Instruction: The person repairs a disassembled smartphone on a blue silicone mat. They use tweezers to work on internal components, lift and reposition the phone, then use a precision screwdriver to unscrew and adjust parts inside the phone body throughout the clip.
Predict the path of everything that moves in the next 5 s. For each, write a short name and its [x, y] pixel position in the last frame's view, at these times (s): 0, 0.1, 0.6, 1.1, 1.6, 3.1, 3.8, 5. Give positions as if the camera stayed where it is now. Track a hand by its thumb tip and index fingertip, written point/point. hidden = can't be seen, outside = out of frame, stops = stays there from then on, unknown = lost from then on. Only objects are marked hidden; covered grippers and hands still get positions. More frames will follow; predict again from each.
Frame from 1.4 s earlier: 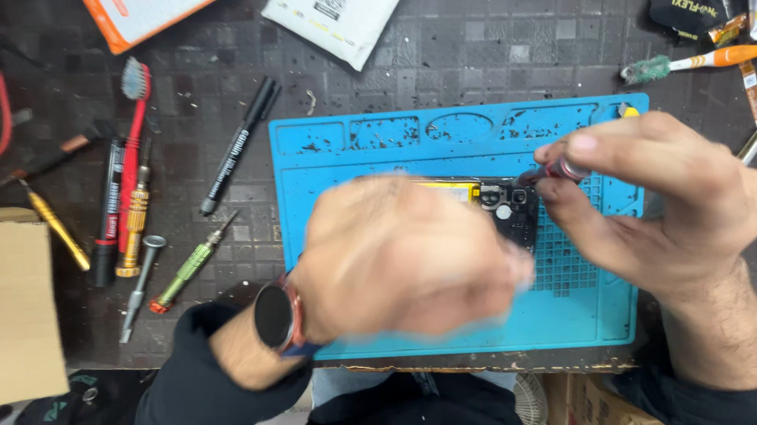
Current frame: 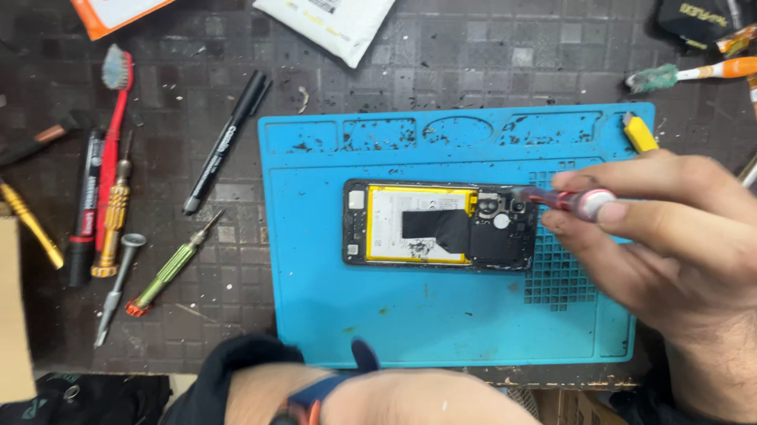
pink precision screwdriver: [563, 201] [571, 197] [573, 184] [570, 196] [569, 194] [600, 145] [603, 141] [447, 164]
left hand: outside outside [453, 292]/[457, 230] [447, 282]/[456, 219] [451, 280]/[438, 219] [402, 245]/[318, 229] [349, 222]/[321, 224] [331, 197]/[325, 193]
right hand: [550, 207]/[602, 201] [555, 208]/[628, 200] [567, 188]/[633, 165] [555, 208]/[605, 186] [550, 199]/[617, 186] [594, 145]/[630, 137] [576, 145]/[622, 103] [436, 180]/[490, 153]

